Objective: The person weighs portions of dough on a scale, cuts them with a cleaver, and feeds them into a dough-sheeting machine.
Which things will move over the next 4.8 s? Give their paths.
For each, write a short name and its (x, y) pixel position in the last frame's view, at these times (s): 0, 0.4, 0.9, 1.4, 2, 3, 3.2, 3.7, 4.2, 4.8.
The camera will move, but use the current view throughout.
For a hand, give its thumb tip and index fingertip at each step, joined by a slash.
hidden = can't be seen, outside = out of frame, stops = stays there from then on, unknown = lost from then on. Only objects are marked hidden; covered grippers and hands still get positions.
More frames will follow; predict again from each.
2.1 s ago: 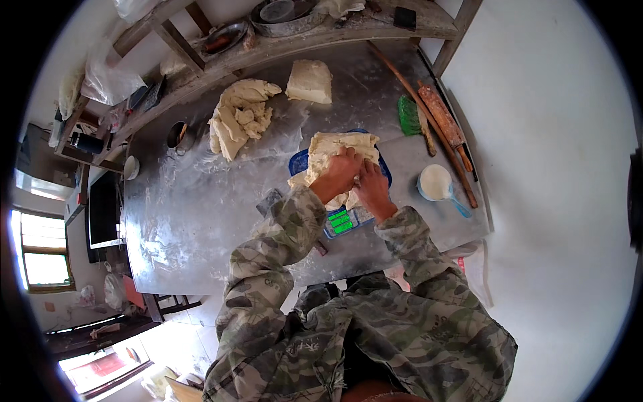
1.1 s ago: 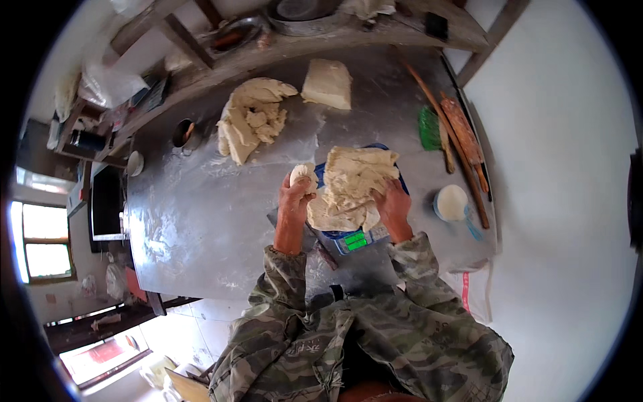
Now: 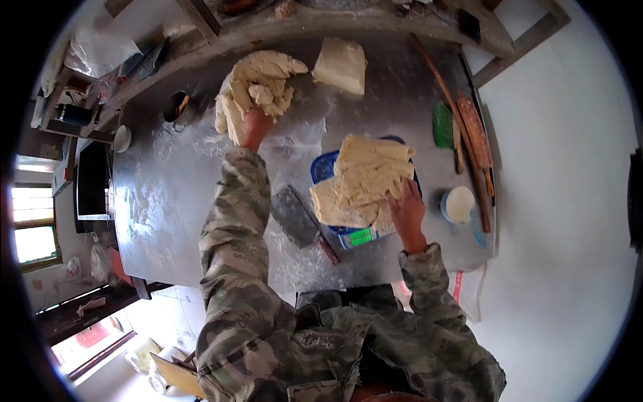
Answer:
small torn dough lump: (260, 94) (260, 94) (260, 94) (260, 94) (324, 86) (271, 81) (271, 81) (271, 81) hidden hidden
square dough block: (341, 65) (341, 65) (341, 65) (341, 65) (341, 65) (342, 72) (373, 74) (403, 68) stops
left hand: (268, 117)/(263, 111) (274, 195)/(272, 189) (306, 217)/(305, 212) (297, 198)/(295, 193) (321, 106)/(327, 92) (335, 69)/(320, 70) (368, 84)/(358, 83) (340, 103)/(339, 98) (276, 220)/(277, 217) (342, 84)/(330, 82)
right hand: (390, 197)/(402, 178) (415, 206)/(424, 193) (411, 217)/(418, 208) (422, 204)/(426, 196) (425, 178)/(427, 173) (423, 178)/(430, 167) (422, 177)/(429, 167) (419, 181)/(425, 172) (424, 172)/(427, 165) (418, 183)/(424, 174)

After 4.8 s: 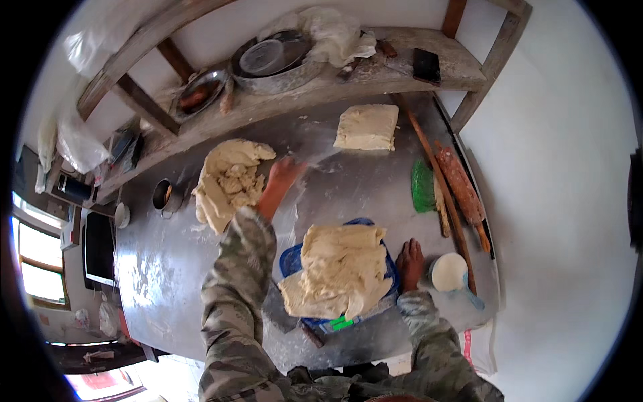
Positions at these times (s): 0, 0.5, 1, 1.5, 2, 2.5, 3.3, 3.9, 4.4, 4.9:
square dough block: (367, 128) (367, 128) (368, 126) (371, 138) (374, 198) outside outside outside outside outside
left hand: (298, 165)/(289, 163) (351, 133)/(344, 140) (351, 134)/(353, 136) (360, 133)/(365, 135) (335, 190)/(341, 186) outside outside outside outside outside
right hand: (399, 252)/(404, 241) (399, 257)/(404, 247) (398, 255)/(403, 243) (402, 251)/(406, 240) (407, 246)/(411, 236) outside/(407, 389) outside outside outside outside

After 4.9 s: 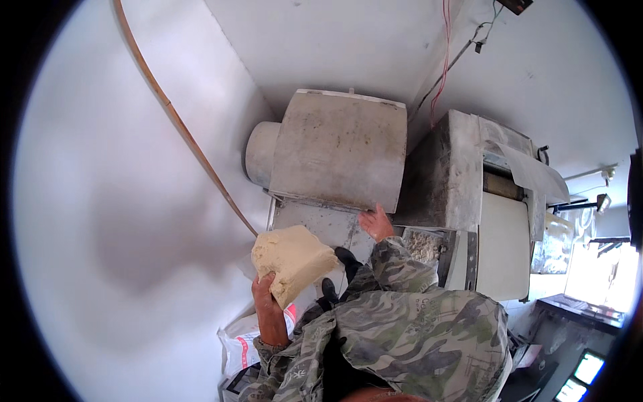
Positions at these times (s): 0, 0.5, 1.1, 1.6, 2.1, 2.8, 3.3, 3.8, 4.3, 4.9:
square dough block: (292, 261) (276, 232) (337, 139) hidden hidden hidden hidden hidden hidden hidden
curved metal mixer lid: (340, 149) (337, 117) (342, 107) (357, 132) (337, 102) stops
left hand: (270, 276)/(271, 262) (248, 240)/(251, 225) (309, 154)/(308, 158) (282, 221)/(283, 219) (294, 236)/(297, 237) (348, 375)/(350, 373) outside outside outside outside
right hand: (378, 203)/(364, 209) (401, 144)/(389, 144) (415, 117)/(404, 117) (377, 173)/(377, 166) (335, 153)/(333, 154) (284, 303)/(287, 307) (248, 394)/(251, 392) outside outside outside

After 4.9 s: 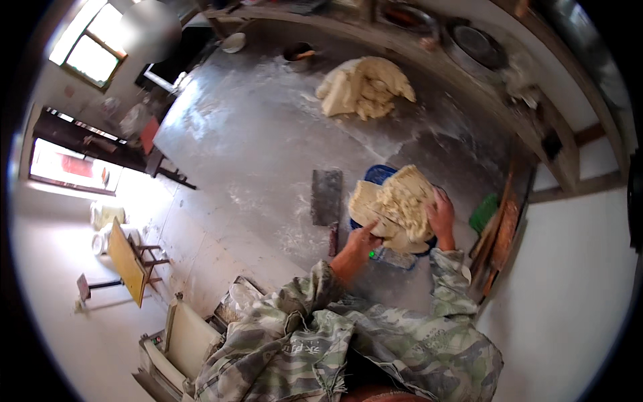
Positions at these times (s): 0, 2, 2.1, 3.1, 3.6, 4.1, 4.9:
large ragged dough portion: (395, 214) (356, 213) (349, 215) (161, 350) (167, 342) (176, 340) (168, 344)
left hand: (375, 219)/(381, 227) (364, 222)/(366, 211) (360, 222)/(362, 212) (174, 344)/(179, 338) (183, 353)/(189, 353) (198, 359)/(204, 360) (194, 334)/(197, 339)
right hand: (425, 202)/(434, 189) (389, 206)/(398, 191) (386, 206)/(395, 191) (168, 327)/(163, 319) (177, 330)/(175, 326) (185, 333)/(185, 328) (149, 323)/(155, 327)

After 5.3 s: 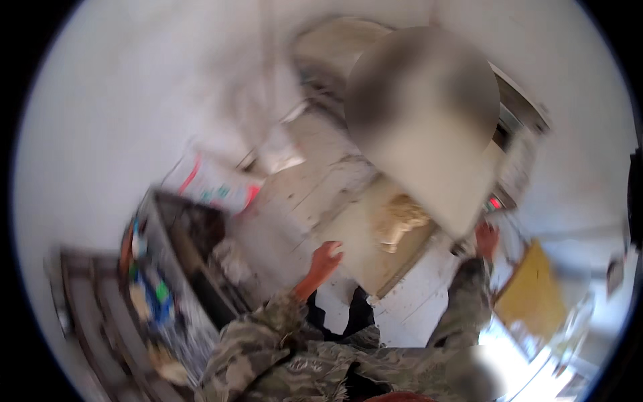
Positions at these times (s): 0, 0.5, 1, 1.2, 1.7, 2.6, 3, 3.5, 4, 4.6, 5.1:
oblong dough slab: (140, 299) (140, 299) (140, 299) (147, 309) (149, 308) (168, 298) (304, 246) (397, 214) (397, 214) (397, 214) hidden
left hand: (342, 254)/(340, 244) (259, 286)/(252, 282) (168, 316)/(156, 323) (162, 314)/(147, 319) (162, 311)/(153, 314) (177, 311)/(178, 303) (300, 257)/(300, 246) (395, 241)/(385, 225) (247, 287)/(247, 286) (196, 307)/(199, 309) (213, 308)/(208, 308)
right hand: (494, 227)/(489, 223) (403, 294)/(404, 300) (300, 283)/(302, 288) (286, 285)/(290, 289) (282, 279)/(286, 282) (340, 299)/(341, 297) (396, 326)/(395, 324) (435, 339)/(434, 338) (378, 287)/(380, 284) (312, 293)/(316, 290) (198, 280)/(205, 283)

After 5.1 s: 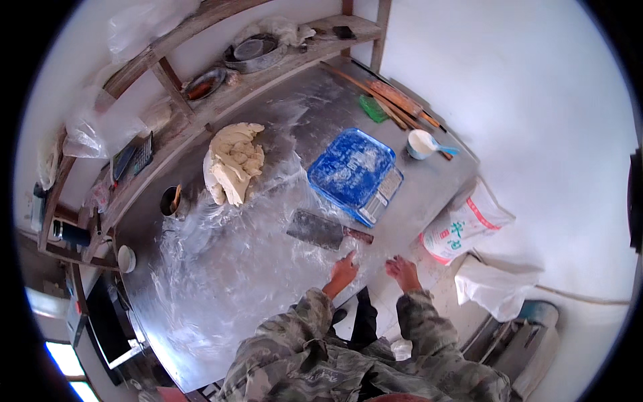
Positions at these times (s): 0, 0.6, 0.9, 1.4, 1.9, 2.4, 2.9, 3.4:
blue digital scale: (355, 176) (343, 123) (315, 89) stops
cleaver with wooden handle: (321, 231) (321, 231) (318, 236) (341, 230) (356, 153) (356, 153) hidden hidden
left hand: (359, 264)/(355, 251) (359, 264)/(357, 258) (340, 290)/(336, 285) (291, 309)/(289, 305) (302, 300)/(301, 299) (301, 290)/(305, 284) outside outside
right hand: (400, 256)/(393, 258) (345, 173)/(347, 174) (352, 238)/(352, 228) (370, 253)/(380, 254) (349, 231)/(355, 224) (335, 306)/(338, 302) outside outside

